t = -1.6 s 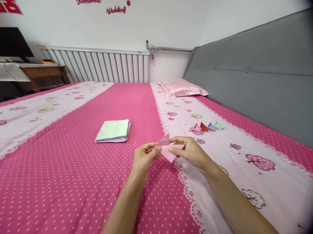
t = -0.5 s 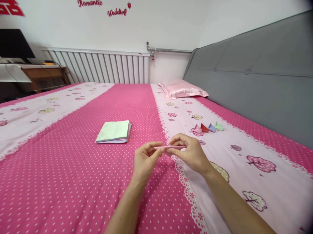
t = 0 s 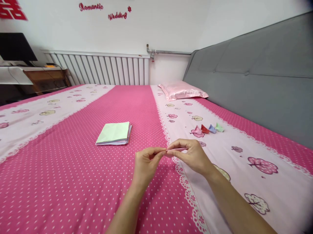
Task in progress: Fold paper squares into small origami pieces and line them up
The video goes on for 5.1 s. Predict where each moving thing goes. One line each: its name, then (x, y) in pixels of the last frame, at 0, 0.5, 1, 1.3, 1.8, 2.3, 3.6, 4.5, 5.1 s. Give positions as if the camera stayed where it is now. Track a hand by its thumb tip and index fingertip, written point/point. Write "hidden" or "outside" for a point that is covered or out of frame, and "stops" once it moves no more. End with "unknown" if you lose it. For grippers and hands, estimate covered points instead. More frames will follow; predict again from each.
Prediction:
pink origami paper: (170, 151) (171, 152) (170, 152) (169, 149) (162, 149) (160, 150) (159, 149) (159, 150) (162, 149)
left hand: (166, 152)/(167, 150) (166, 151)/(166, 150) (163, 147)/(168, 146) (170, 153)/(171, 145) (158, 146)/(158, 145) (155, 145)/(157, 144) (155, 144)/(156, 143) (156, 145)/(156, 144) (157, 146)/(158, 145)
right hand: (169, 152)/(168, 151) (171, 148)/(169, 150) (174, 147)/(172, 151) (172, 145)/(171, 146) (167, 153)/(164, 144) (165, 156)/(162, 148) (166, 157)/(162, 148) (165, 157)/(162, 147) (168, 154)/(162, 145)

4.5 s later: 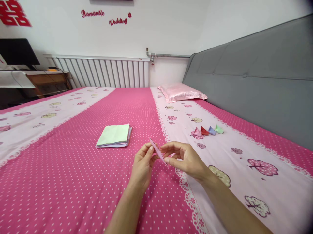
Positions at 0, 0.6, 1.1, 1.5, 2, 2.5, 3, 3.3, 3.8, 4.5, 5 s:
pink origami paper: (158, 152) (161, 151) (166, 154) (168, 155) (167, 154) (165, 156) (165, 153) (167, 155) (168, 157) (169, 158) (165, 154)
left hand: (155, 147)/(156, 146) (156, 148)/(158, 147) (163, 150)/(164, 149) (163, 150)/(167, 150) (166, 155)/(169, 146) (161, 160)/(171, 157) (166, 151)/(169, 146) (168, 158)/(169, 147) (165, 161)/(167, 149) (162, 161)/(166, 147) (164, 153)/(164, 142)
right hand: (164, 159)/(161, 149) (167, 156)/(161, 147) (166, 153)/(163, 146) (168, 152)/(165, 148) (170, 153)/(161, 148) (173, 155)/(159, 150) (170, 151)/(161, 150) (169, 152)/(161, 147) (169, 155)/(162, 146) (165, 154)/(169, 152) (168, 154)/(163, 152)

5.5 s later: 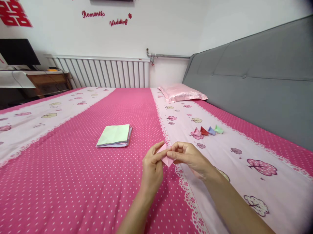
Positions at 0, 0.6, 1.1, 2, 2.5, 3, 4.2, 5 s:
pink origami paper: (166, 155) (170, 147) (171, 153) (168, 153) (174, 155) (160, 145) (165, 159) (164, 160)
left hand: (160, 156)/(171, 148) (171, 155)/(171, 149) (169, 152)/(176, 158) (173, 156)/(175, 158) (179, 162)/(182, 167) (164, 148)/(167, 149) (164, 152)/(168, 158) (162, 153)/(166, 159)
right hand: (169, 152)/(172, 153) (171, 146)/(174, 139) (173, 141)/(167, 142) (168, 150)/(169, 155) (167, 153)/(168, 157) (167, 149)/(167, 147) (172, 162)/(166, 158) (172, 175)/(162, 159)

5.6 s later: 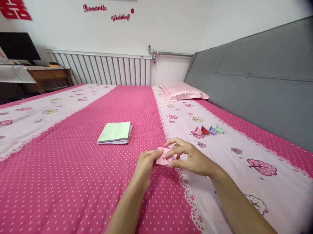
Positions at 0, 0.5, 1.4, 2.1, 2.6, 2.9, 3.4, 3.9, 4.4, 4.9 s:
pink origami paper: (164, 156) (166, 156) (169, 149) (173, 150) (172, 152) (170, 154) (165, 145) (166, 149) (162, 153) (164, 149)
left hand: (163, 150)/(166, 158) (163, 149)/(169, 154) (167, 154)/(172, 145) (173, 153)/(177, 146) (170, 151)/(173, 148) (167, 150)/(168, 155) (163, 146)/(164, 143) (165, 148)/(169, 150) (161, 146)/(165, 148) (162, 148)/(167, 148)
right hand: (170, 165)/(164, 159) (174, 158)/(162, 158) (170, 150)/(168, 152) (170, 150)/(174, 146) (170, 149)/(174, 152) (170, 147)/(173, 157) (166, 150)/(167, 146) (171, 152)/(167, 148) (169, 154)/(160, 154) (167, 152)/(164, 151)

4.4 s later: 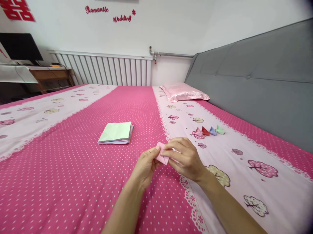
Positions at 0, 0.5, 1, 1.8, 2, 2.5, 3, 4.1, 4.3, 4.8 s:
pink origami paper: (163, 153) (164, 149) (167, 150) (170, 149) (168, 150) (168, 149) (168, 148) (166, 149) (165, 148) (161, 145)
left hand: (161, 146)/(165, 149) (163, 148)/(168, 149) (164, 156)/(172, 147) (169, 151)/(176, 150) (169, 150)/(177, 150) (171, 151)/(178, 153) (169, 149)/(178, 149) (168, 149)/(174, 152) (166, 148)/(171, 152) (168, 150)/(164, 136)
right hand: (170, 155)/(160, 155) (167, 152)/(164, 151) (168, 150)/(168, 151) (168, 149)/(168, 152) (168, 148)/(167, 151) (169, 146)/(170, 152) (168, 147)/(173, 149) (170, 146)/(170, 152) (170, 148)/(177, 157) (168, 145)/(170, 155)

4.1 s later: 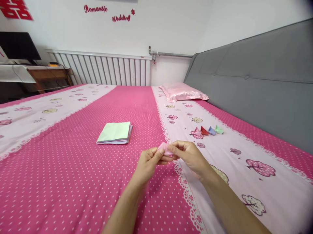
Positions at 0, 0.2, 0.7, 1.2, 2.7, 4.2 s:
pink origami paper: (165, 149) (163, 148) (160, 145) (163, 146) (165, 151) (167, 147)
left hand: (166, 149)/(173, 152) (164, 148)/(169, 152) (166, 150)/(162, 136) (167, 151)/(163, 137) (174, 159)/(175, 147) (166, 152)/(163, 140)
right hand: (169, 146)/(169, 152) (169, 148)/(176, 156) (167, 145)/(169, 155) (166, 147)/(166, 144) (168, 155)/(164, 149) (165, 150)/(167, 141)

